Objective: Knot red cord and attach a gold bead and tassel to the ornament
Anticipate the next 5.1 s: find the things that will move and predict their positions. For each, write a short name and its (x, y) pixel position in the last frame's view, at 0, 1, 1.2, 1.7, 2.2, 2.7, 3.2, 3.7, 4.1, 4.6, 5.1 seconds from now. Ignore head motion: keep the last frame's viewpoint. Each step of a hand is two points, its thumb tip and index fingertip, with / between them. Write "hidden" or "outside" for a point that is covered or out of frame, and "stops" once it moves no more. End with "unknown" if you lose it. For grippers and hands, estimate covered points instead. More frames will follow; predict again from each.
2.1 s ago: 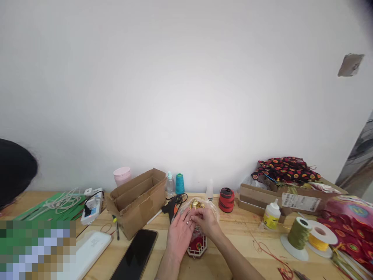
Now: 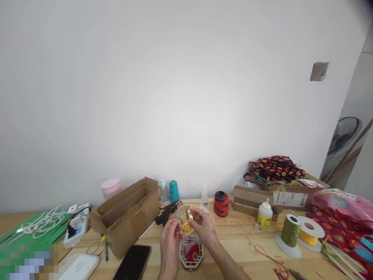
large gold bell bead: (190, 214) (252, 247) (261, 265) (264, 275) stops
thin red cord: (261, 251) (261, 251) (261, 251) (261, 251) (259, 247) (285, 253) (301, 226) (272, 231) (267, 230) (262, 230) (287, 247)
left hand: (179, 219)/(179, 223) (229, 250)/(230, 253) (231, 253)/(233, 257) (234, 257)/(236, 259) (231, 254)/(234, 257) (231, 245)/(232, 242) (289, 232)/(297, 243) (271, 224)/(271, 223) (266, 226)/(264, 212) (266, 233)/(259, 217) (293, 266)/(291, 261)
right hand: (186, 216)/(187, 209) (255, 255)/(248, 240) (261, 271)/(252, 253) (279, 259)/(277, 270) (279, 254)/(277, 256) (318, 224)/(315, 233) (356, 195)/(355, 199) outside (295, 236)/(286, 236) (293, 214)/(284, 216) (309, 210)/(302, 211)

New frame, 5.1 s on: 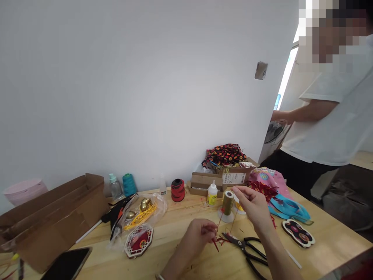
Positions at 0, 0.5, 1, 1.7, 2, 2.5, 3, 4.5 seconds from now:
thin red cord: (220, 220) (223, 204) (213, 215) (213, 214) (210, 212) (213, 217) (215, 218) (210, 219)
left hand: (218, 234)/(219, 230) (215, 200)/(220, 204) (208, 204)/(207, 203) (207, 207)/(208, 208) (202, 204)/(204, 209) (203, 207)/(205, 211) (209, 210)/(210, 216) (189, 207)/(187, 209)
right hand: (232, 188)/(230, 190) (226, 191)/(223, 197) (221, 209)/(219, 206) (215, 213)/(213, 215) (216, 214)/(214, 217) (221, 212)/(220, 210) (214, 216)/(212, 216) (219, 200)/(219, 207)

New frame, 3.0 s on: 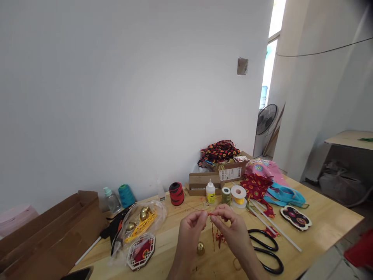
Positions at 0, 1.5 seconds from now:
left hand: (206, 211)/(207, 216) (186, 211)/(185, 213)
right hand: (212, 215)/(209, 216) (214, 199)/(216, 206)

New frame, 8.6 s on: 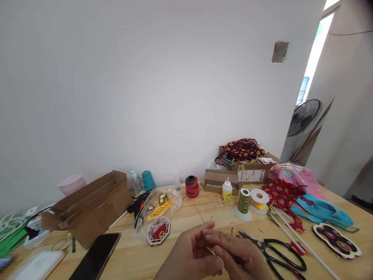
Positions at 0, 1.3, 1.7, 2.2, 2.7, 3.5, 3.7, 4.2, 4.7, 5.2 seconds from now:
thin red cord: (220, 240) (195, 226) (187, 222) (188, 219) (195, 212) (188, 222) (181, 212) (186, 221) (196, 218) (193, 230)
left hand: (224, 266)/(220, 226) (191, 205)/(197, 211) (173, 197)/(178, 201) (136, 188)/(137, 181) (128, 183)/(130, 175) (153, 181)/(153, 177) (160, 178)/(162, 175) (132, 191)/(132, 185) (167, 206)/(177, 210) (175, 212)/(173, 217)

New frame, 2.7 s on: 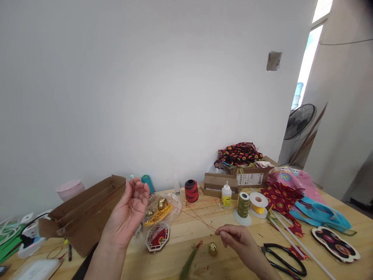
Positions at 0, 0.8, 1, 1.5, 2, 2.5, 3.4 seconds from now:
thin red cord: (195, 216) (188, 226) (182, 217) (186, 226) (196, 222) (193, 235) (209, 216)
black scissors: (272, 254) (272, 254) (272, 254) (272, 254) (272, 254) (272, 254) (264, 248)
left hand: (129, 188)/(131, 180) (153, 185)/(154, 182) (161, 182)/(163, 180) (133, 196)/(133, 190) (167, 211)/(177, 215) (175, 217)/(173, 222) (208, 221)/(210, 232)
right hand: (220, 231)/(215, 236) (218, 226)/(210, 216) (197, 224)/(186, 214) (206, 233)/(202, 248) (202, 235)/(202, 244) (202, 224)/(201, 232) (260, 244)/(255, 238)

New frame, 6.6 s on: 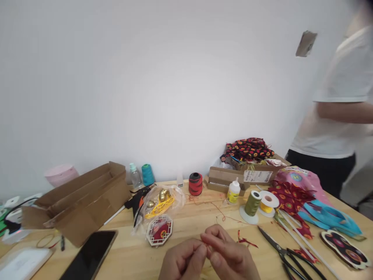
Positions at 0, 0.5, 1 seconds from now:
thin red cord: (206, 243) (196, 247) (206, 242)
right hand: (212, 258)/(202, 237) (199, 246)/(190, 237) (212, 247)/(212, 255)

